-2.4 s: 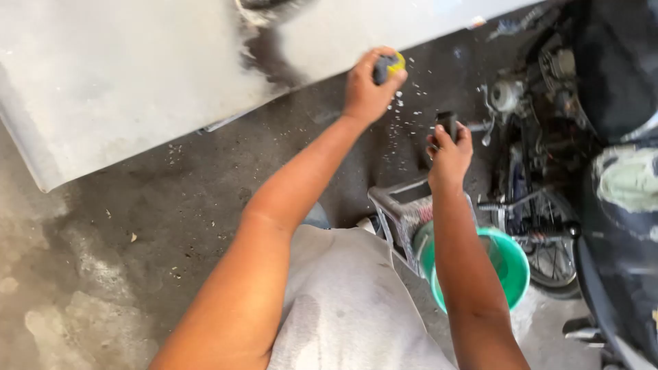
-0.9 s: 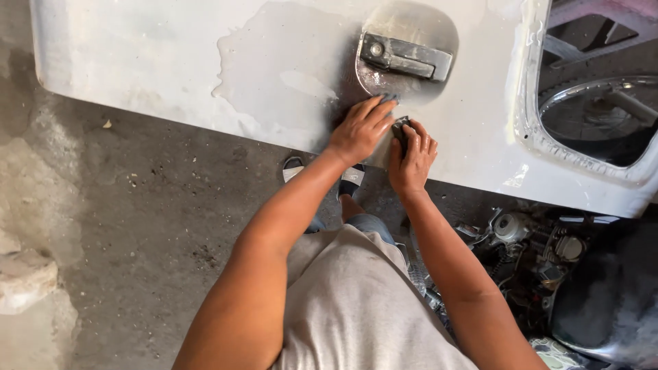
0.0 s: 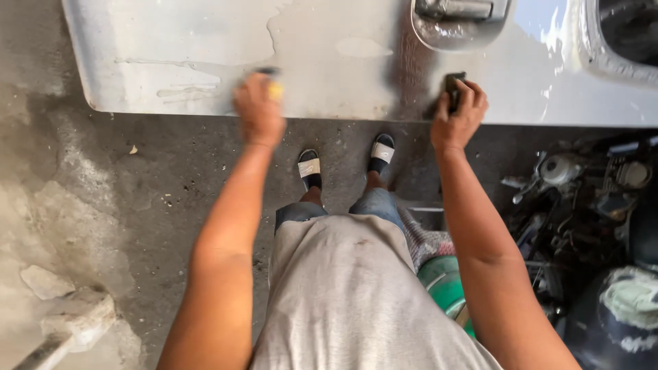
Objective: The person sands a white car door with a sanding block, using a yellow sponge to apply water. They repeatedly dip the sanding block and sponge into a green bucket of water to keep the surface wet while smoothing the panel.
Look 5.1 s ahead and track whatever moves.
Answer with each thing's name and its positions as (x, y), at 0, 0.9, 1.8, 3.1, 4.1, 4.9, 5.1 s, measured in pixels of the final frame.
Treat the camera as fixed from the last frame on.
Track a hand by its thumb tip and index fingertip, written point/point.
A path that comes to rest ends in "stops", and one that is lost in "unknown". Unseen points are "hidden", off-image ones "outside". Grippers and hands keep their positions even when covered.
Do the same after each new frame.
yellow and grey sponge: (271, 84) (224, 71) (254, 63) (233, 49) (238, 53) stops
dark sanding block: (453, 88) (267, 107) (332, 70) (396, 37) (405, 86) (294, 89) (346, 89)
left hand: (273, 92)/(274, 73) (234, 83)/(226, 72) (266, 76)/(257, 62) (246, 67)/(236, 50) (250, 70)/(241, 52) stops
right hand: (446, 95)/(456, 82) (293, 123)/(275, 111) (330, 87)/(327, 74) (381, 54)/(382, 36) (398, 101)/(402, 85) (299, 109)/(295, 92) (348, 109)/(345, 92)

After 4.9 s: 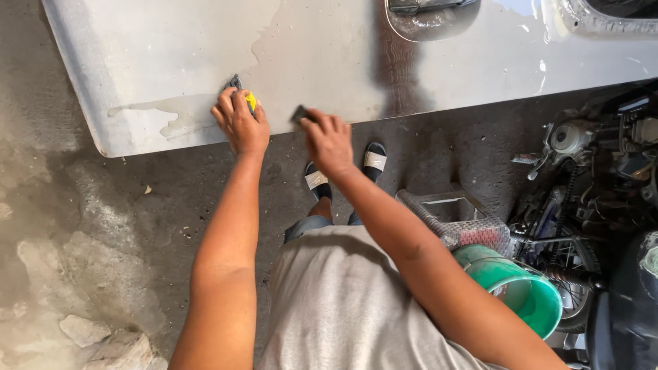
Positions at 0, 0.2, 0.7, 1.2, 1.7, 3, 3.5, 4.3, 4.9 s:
yellow and grey sponge: (245, 96) (244, 96) (246, 97) (260, 94) (260, 92) (265, 89) (282, 45) (268, 61) (263, 67)
dark sanding block: (303, 116) (353, 106) (348, 92) (359, 53) (374, 10) (288, 82) (324, 94) outside (294, 56)
left hand: (258, 109)/(246, 94) (257, 108)/(246, 93) (261, 107)/(249, 92) (272, 106)/(263, 91) (271, 95)/(243, 70) (274, 87)/(258, 76) (288, 42)/(280, 34) (274, 59)/(264, 54) (272, 66)/(257, 56)
right hand: (310, 134)/(305, 119) (358, 124)/(353, 109) (353, 110)/(348, 96) (360, 68)/(360, 55) (377, 30)/(374, 12) (304, 95)/(289, 86) (338, 109)/(327, 96) (365, 1)/outside (316, 71)/(299, 58)

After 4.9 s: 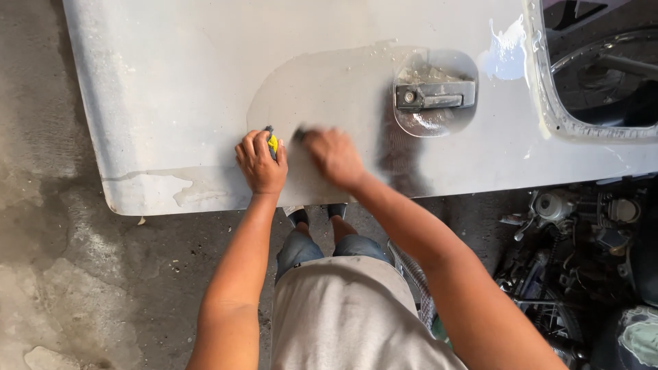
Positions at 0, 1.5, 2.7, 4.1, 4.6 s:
yellow and grey sponge: (271, 143) (275, 146) (271, 144) (271, 155) (269, 159)
dark sanding block: (302, 136) (294, 121) (378, 70) (308, 180) (289, 184)
left hand: (280, 142)/(267, 134) (278, 142)/(268, 134) (275, 142)/(265, 135) (278, 157)/(265, 145) (275, 160)/(264, 148)
right hand: (321, 150)/(307, 138) (314, 130)/(302, 120) (378, 95)/(370, 78) (331, 191)/(308, 183) (297, 199)/(282, 187)

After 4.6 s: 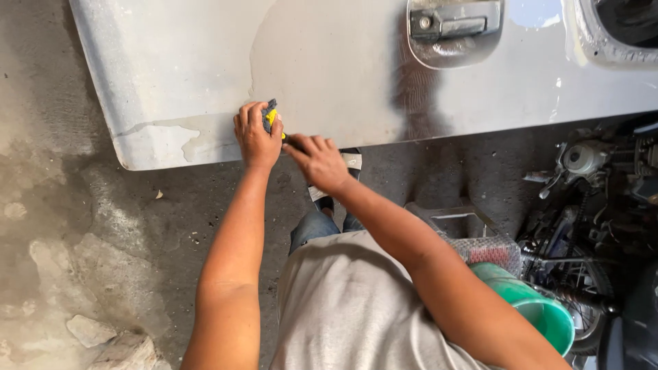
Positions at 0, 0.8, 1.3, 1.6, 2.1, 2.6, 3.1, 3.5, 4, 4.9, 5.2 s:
yellow and grey sponge: (271, 117) (269, 119) (270, 119) (268, 117) (268, 118) (265, 121) (264, 122) (259, 120) (258, 119) (246, 124) (248, 124)
dark sanding block: (293, 142) (308, 145) (317, 147) (357, 129) (391, 114) (382, 56) (368, 5) (302, 77) (295, 103) (307, 61) (324, 100)
left hand: (278, 118)/(265, 105) (277, 122)/(263, 108) (278, 122)/(265, 108) (276, 120)/(263, 107) (275, 119)/(262, 107) (272, 122)/(258, 111) (269, 120)/(255, 111) (265, 119)/(251, 110) (264, 117)/(250, 110) (243, 117)/(239, 116) (246, 116)/(242, 116)
right hand: (302, 158)/(285, 145) (401, 126)/(394, 119) (331, 164)/(315, 149) (360, 147)/(351, 133) (386, 128)/(387, 112) (386, 77)/(380, 55) (373, 26)/(365, 3) (325, 89)/(307, 75) (319, 114)/(310, 99) (336, 82)/(315, 65) (338, 115)/(322, 104)

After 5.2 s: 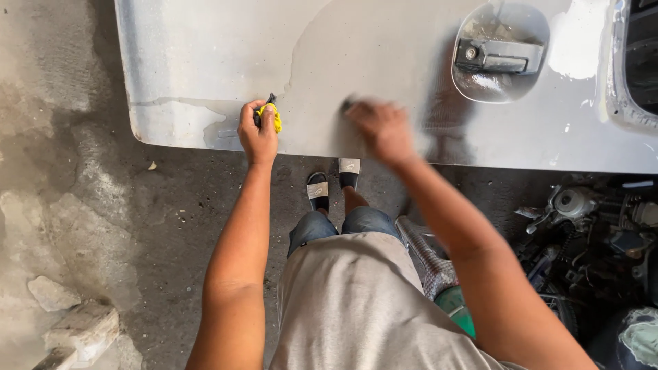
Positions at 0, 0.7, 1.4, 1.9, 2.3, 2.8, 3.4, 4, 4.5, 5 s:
yellow and grey sponge: (269, 115) (267, 117) (267, 117) (266, 118) (265, 120) (266, 124) (329, 174) (326, 161) (323, 148) (327, 148)
dark sanding block: (351, 106) (407, 132) (405, 150) (400, 149) hidden hidden hidden hidden (334, 146) (335, 142)
left hand: (269, 107)/(265, 105) (267, 109)/(263, 106) (267, 109)/(262, 108) (266, 109)/(259, 107) (266, 113)/(259, 110) (271, 121)/(260, 111) (329, 169)/(326, 152) (328, 160)/(318, 154) (325, 151)/(313, 142) (327, 152)/(319, 143)
right hand: (361, 123)/(349, 110) (406, 148)/(406, 132) (401, 166)/(398, 150) (401, 164)/(397, 153) (297, 172)/(289, 161) (356, 194)/(349, 184) (345, 178)/(340, 173) (335, 156)/(330, 152) (339, 151)/(337, 138) (335, 146)/(334, 141)

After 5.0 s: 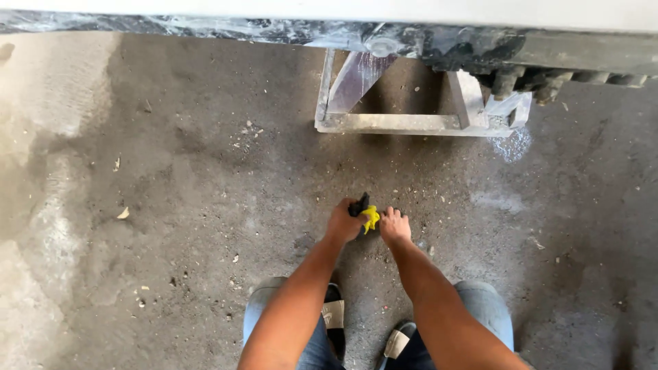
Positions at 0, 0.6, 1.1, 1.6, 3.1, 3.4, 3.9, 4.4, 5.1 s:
yellow and grey sponge: (367, 214) (367, 211) (399, 227) outside outside outside outside outside outside
dark sanding block: (383, 217) (381, 221) (424, 234) outside outside outside outside outside outside
left hand: (368, 218)/(355, 205) (368, 210)/(357, 198) (397, 228)/(391, 217) outside outside outside outside outside outside
right hand: (384, 222)/(383, 217) (385, 220)/(384, 216) (417, 226)/(420, 225) outside outside outside outside outside outside

